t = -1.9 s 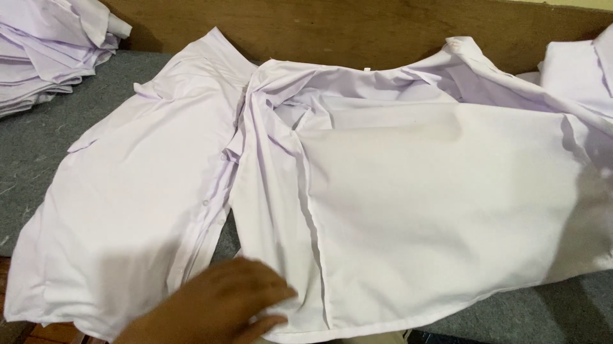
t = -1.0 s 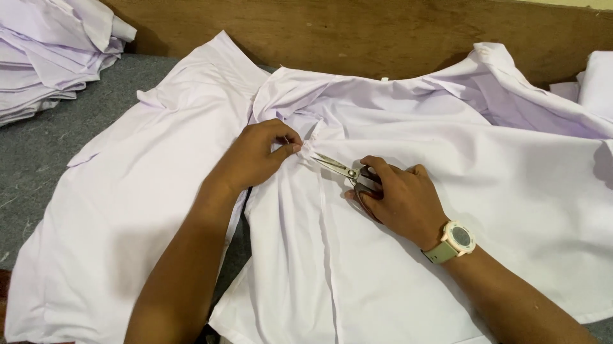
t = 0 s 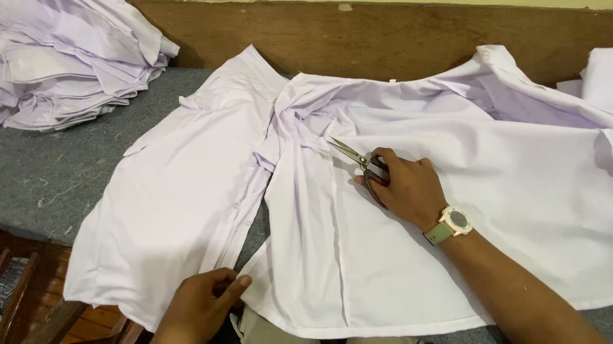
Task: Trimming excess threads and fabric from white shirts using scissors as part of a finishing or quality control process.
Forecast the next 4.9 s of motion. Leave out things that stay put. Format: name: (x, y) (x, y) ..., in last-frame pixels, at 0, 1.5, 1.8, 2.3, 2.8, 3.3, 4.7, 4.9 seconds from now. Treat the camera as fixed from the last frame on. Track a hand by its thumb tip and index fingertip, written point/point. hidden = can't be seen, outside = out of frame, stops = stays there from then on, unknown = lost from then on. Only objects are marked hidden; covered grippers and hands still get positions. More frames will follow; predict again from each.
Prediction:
scissors with dark red handles: (365, 162) (363, 172) (371, 168) (378, 155) stops
left hand: (248, 283)/(249, 293) (311, 214)/(296, 174) (314, 168)/(319, 156) (333, 139)/(338, 127) (335, 139)/(339, 127) (336, 142)/(340, 131) (307, 137)/(315, 132) (306, 143)/(308, 132)
right hand: (361, 176)/(378, 160) (369, 193)/(360, 153) (364, 187)/(367, 147) (383, 178)/(380, 139) (384, 177)/(378, 148) (386, 178)/(380, 145) (380, 178)/(387, 162) (381, 175)/(393, 153)

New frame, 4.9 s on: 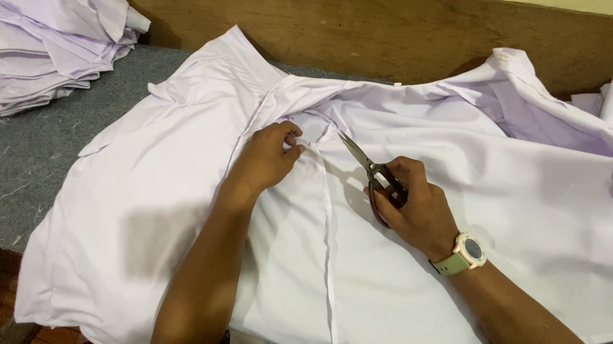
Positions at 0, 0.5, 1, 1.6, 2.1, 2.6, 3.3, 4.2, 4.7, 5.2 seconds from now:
scissors with dark red handles: (374, 171) (365, 176) stops
left hand: (294, 150)/(297, 136) (277, 143)/(288, 134) (281, 151)/(288, 148) (284, 149)/(288, 148) (284, 144)/(289, 155) (354, 333)/(375, 335) (260, 108)/(250, 84) (266, 104)/(270, 99) (270, 106)/(270, 97) (271, 102)/(274, 94)
right hand: (378, 192)/(392, 169) (372, 196)/(380, 171) stops

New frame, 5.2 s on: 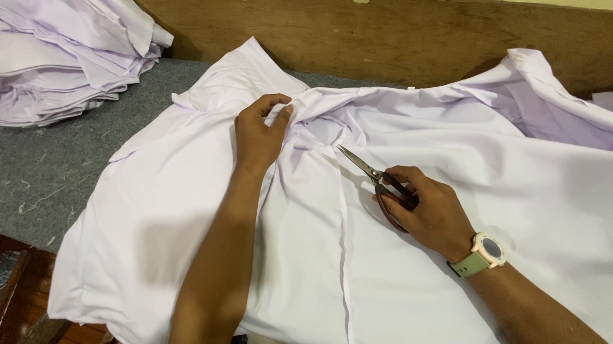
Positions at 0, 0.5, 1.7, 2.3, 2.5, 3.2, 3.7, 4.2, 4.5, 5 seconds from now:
scissors with dark red handles: (377, 177) (377, 177) (326, 126) (327, 131) (323, 129) (321, 127) stops
left hand: (287, 107)/(290, 100) (278, 99)/(281, 97) (278, 93)/(279, 101) (285, 96)/(287, 104) stops
right hand: (385, 199)/(392, 173) (384, 197)/(391, 172) (334, 149)/(341, 124) (332, 150)/(338, 123) (329, 148)/(334, 121) (325, 143)/(333, 122) stops

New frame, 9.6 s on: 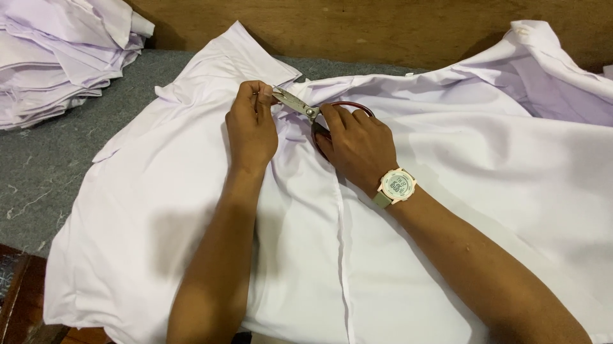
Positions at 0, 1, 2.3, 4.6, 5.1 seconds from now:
scissors with dark red handles: (313, 114) (318, 127) (318, 135) (322, 132) (323, 133)
right hand: (317, 133)/(326, 108) (320, 120)/(310, 129) (322, 126)/(318, 142) (327, 123)/(324, 139) (328, 124)/(324, 139)

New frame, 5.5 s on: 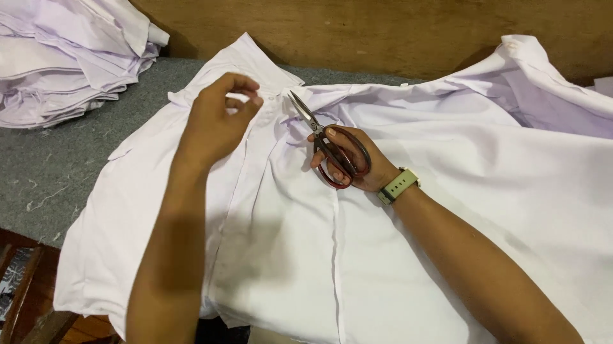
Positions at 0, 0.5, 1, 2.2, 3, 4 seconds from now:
left hand: (256, 105)/(256, 92) (277, 94)/(273, 93) (274, 92)/(276, 92) (270, 94)/(274, 95) stops
right hand: (326, 127)/(323, 142) (323, 129)/(316, 146) (322, 129)/(311, 144) (320, 128)/(304, 143) stops

